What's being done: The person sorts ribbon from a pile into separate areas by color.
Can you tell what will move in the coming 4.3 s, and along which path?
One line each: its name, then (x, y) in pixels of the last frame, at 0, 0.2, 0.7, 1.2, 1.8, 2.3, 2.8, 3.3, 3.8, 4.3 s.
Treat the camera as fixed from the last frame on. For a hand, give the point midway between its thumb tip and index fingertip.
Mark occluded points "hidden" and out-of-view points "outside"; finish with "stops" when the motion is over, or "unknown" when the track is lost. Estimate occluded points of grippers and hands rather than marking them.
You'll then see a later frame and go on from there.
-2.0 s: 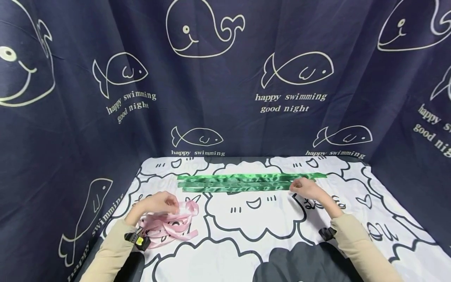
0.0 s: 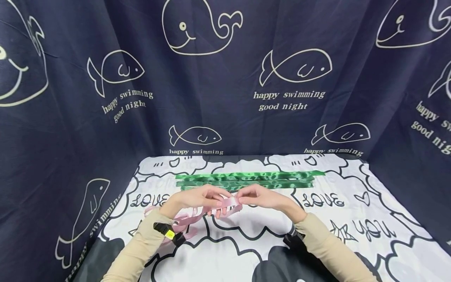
pink satin ribbon: (225, 210) (239, 220) (233, 192) (236, 193) (242, 194) (244, 199) (245, 202) (245, 201) (241, 201) (241, 201)
left hand: (231, 204) (224, 205) (197, 203) (188, 199) (193, 196) (193, 202) (188, 206) (187, 204) (189, 201) (191, 203)
right hand: (241, 203) (253, 200) (279, 192) (295, 194) (299, 193) (305, 197) (307, 199) (310, 199) (303, 191) (291, 192)

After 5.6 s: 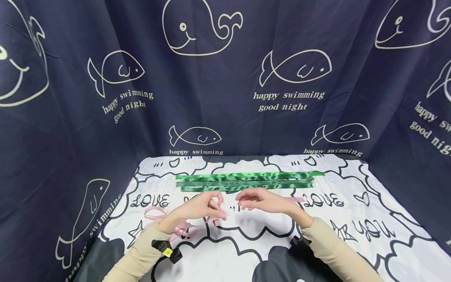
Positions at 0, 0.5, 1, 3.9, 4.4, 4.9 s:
long pink satin ribbon: (194, 220) (197, 219) (210, 206) (254, 206) stops
left hand: (227, 213) (236, 210) (213, 210) (145, 209) stops
right hand: (243, 204) (244, 208) (283, 191) unknown

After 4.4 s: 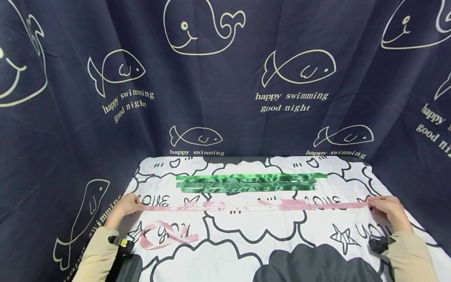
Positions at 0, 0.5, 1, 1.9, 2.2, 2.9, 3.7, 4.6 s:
pink satin ribbon: (166, 233) (166, 233) (166, 233) (166, 232) (173, 229) (197, 223) (215, 221) (241, 213)
left hand: (144, 210) (144, 209) (155, 206) (164, 228) (175, 218) (216, 212) (239, 206) (207, 218)

